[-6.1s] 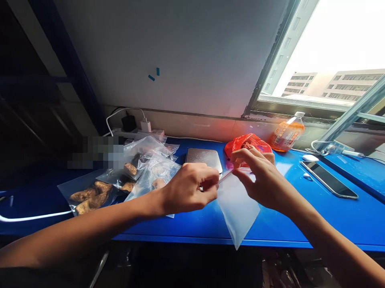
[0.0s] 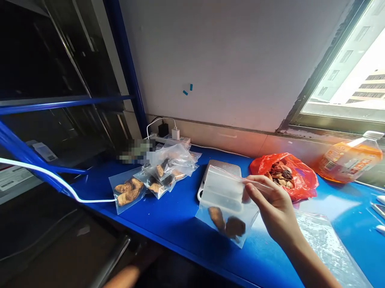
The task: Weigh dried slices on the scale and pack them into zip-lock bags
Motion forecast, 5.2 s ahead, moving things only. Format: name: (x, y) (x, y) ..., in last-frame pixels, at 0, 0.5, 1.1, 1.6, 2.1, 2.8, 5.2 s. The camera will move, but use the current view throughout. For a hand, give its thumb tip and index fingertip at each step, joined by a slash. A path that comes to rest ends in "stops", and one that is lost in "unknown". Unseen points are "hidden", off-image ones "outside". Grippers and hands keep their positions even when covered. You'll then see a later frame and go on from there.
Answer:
zip-lock bag of large brown slices: (227, 206) (218, 203) (216, 225) (216, 230) (217, 241) (225, 238) hidden
right hand: (246, 187)/(244, 185) (225, 179)/(225, 185) (217, 190)/(215, 184) (211, 193)/(213, 192) (212, 198)/(207, 201) (219, 188)/(228, 190) unknown

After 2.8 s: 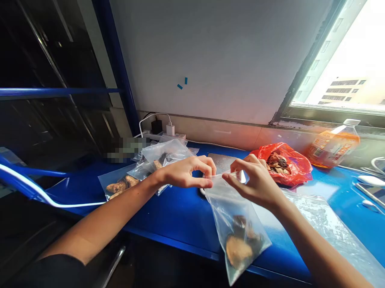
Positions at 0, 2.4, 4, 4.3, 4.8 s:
empty clear zip-lock bag: hidden hidden (243, 151) (235, 154) (217, 217)
left hand: (214, 188)/(207, 190) (217, 176)/(220, 176) (218, 159)/(222, 167) (209, 151)/(205, 155) (216, 171)/(214, 173)

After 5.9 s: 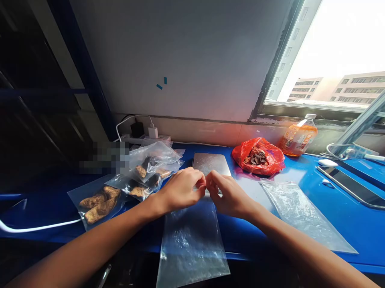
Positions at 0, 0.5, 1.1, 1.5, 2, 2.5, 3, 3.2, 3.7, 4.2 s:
empty clear zip-lock bag: (192, 240) (197, 230) (213, 208) (215, 232) (211, 232) (205, 225) (205, 209) (209, 207) (228, 187) (250, 198)
left hand: (205, 188)/(200, 191) (200, 182)/(197, 186) (191, 173)/(188, 178) (199, 180)/(198, 185) (201, 178)/(200, 182) (202, 178)/(200, 181) (198, 171)/(194, 174) (200, 171)/(196, 177) (162, 151)/(155, 150) (164, 153)/(157, 150)
right hand: (213, 189)/(213, 192) (219, 188)/(221, 189) (233, 172)/(240, 172) (209, 184)/(207, 176) (215, 179)/(213, 183) (215, 180)/(214, 182) (224, 174)/(221, 178) (223, 171)/(221, 173) (245, 158)/(238, 159) (241, 167)/(240, 168)

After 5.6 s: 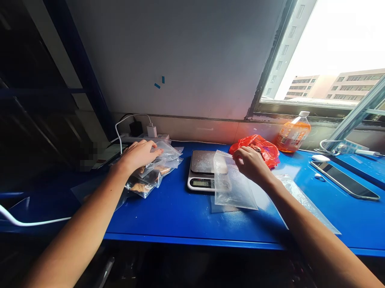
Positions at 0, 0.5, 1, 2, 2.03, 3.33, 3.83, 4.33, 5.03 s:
empty clear zip-lock bag: (233, 182) (230, 184) (242, 187) (248, 195) (248, 195) hidden (298, 198) (287, 200) (286, 197)
zip-lock bag of dark dried slices: (159, 154) (159, 154) (159, 154) (159, 154) (159, 154) (159, 154) (159, 154) (152, 159) (173, 165)
left hand: (162, 150)/(156, 148) (162, 151)/(156, 149) (162, 151)/(156, 149) (161, 152)/(157, 149) (161, 152)/(157, 149) (157, 149)/(151, 146) (158, 149)/(153, 147) (153, 146)/(149, 143) (166, 146)/(174, 141)
right hand: (237, 158)/(233, 161) (234, 161)/(229, 161) (236, 165)/(233, 165) stops

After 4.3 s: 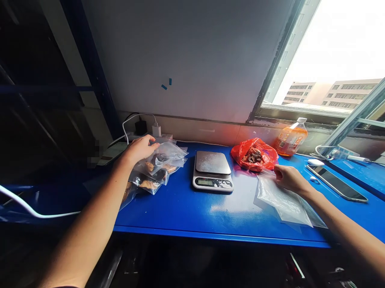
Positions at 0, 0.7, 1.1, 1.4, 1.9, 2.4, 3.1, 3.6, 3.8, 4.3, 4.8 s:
zip-lock bag of dark dried slices: (159, 157) (185, 162) (189, 166) (191, 171) (189, 178) (192, 181) (194, 186) (191, 188) (190, 188) (192, 193) (193, 197)
left hand: (158, 144)/(155, 141) (174, 145)/(181, 140) (180, 151)/(188, 149) (183, 155)/(192, 154) (186, 156)/(195, 154) (201, 173)/(204, 170) (204, 178)/(205, 172) (201, 177)/(200, 179) (203, 175)/(201, 176) (206, 172)/(205, 174) (208, 174)/(208, 177)
right hand: (280, 178)/(280, 178) (230, 155)/(233, 151) (211, 163)/(208, 163) (206, 168)/(207, 162) (205, 173)/(209, 167) (208, 170)/(209, 163) (210, 171)/(210, 163) (204, 173)/(207, 167) (202, 178)/(209, 170) (208, 167)/(214, 165) (209, 166)/(214, 165)

